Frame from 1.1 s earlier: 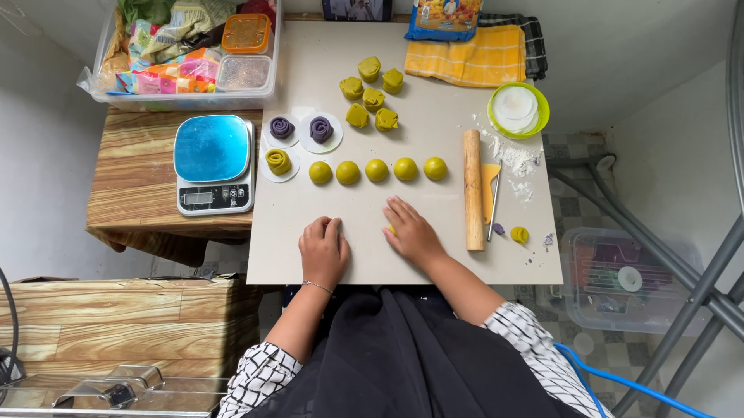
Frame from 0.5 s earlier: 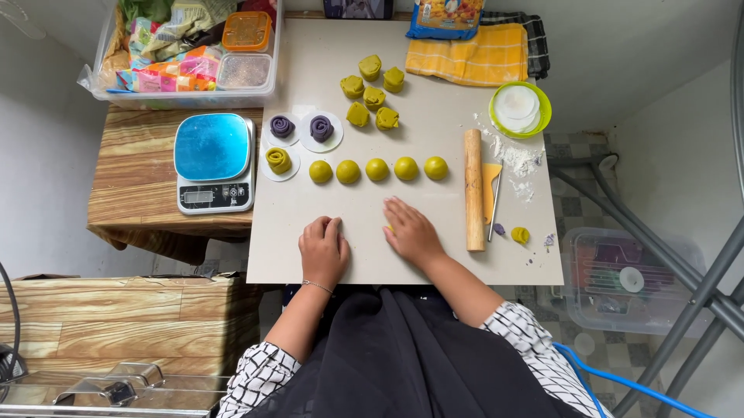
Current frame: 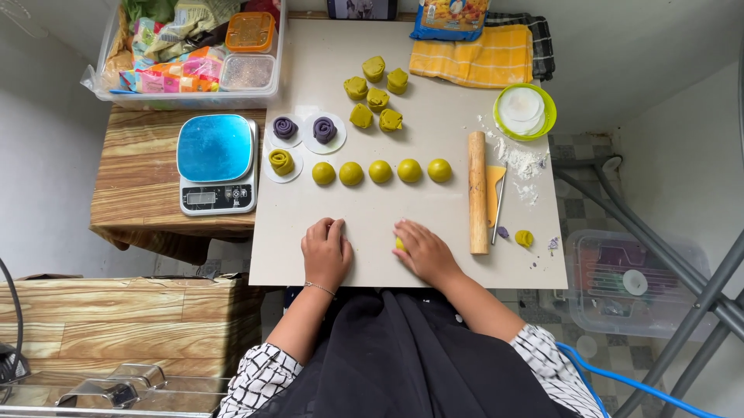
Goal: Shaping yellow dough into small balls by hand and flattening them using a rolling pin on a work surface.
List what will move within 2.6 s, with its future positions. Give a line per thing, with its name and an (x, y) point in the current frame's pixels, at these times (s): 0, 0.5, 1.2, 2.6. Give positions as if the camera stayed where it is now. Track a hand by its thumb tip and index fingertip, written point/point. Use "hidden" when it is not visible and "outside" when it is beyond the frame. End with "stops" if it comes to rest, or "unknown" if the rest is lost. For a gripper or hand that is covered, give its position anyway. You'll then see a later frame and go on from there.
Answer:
left hand: (341, 241)/(342, 224) (340, 241)/(341, 224) (340, 240)/(342, 223) (363, 241)/(362, 232)
right hand: (393, 251)/(395, 231) (394, 260)/(388, 243) (399, 257)/(397, 236) (457, 216)/(483, 189)

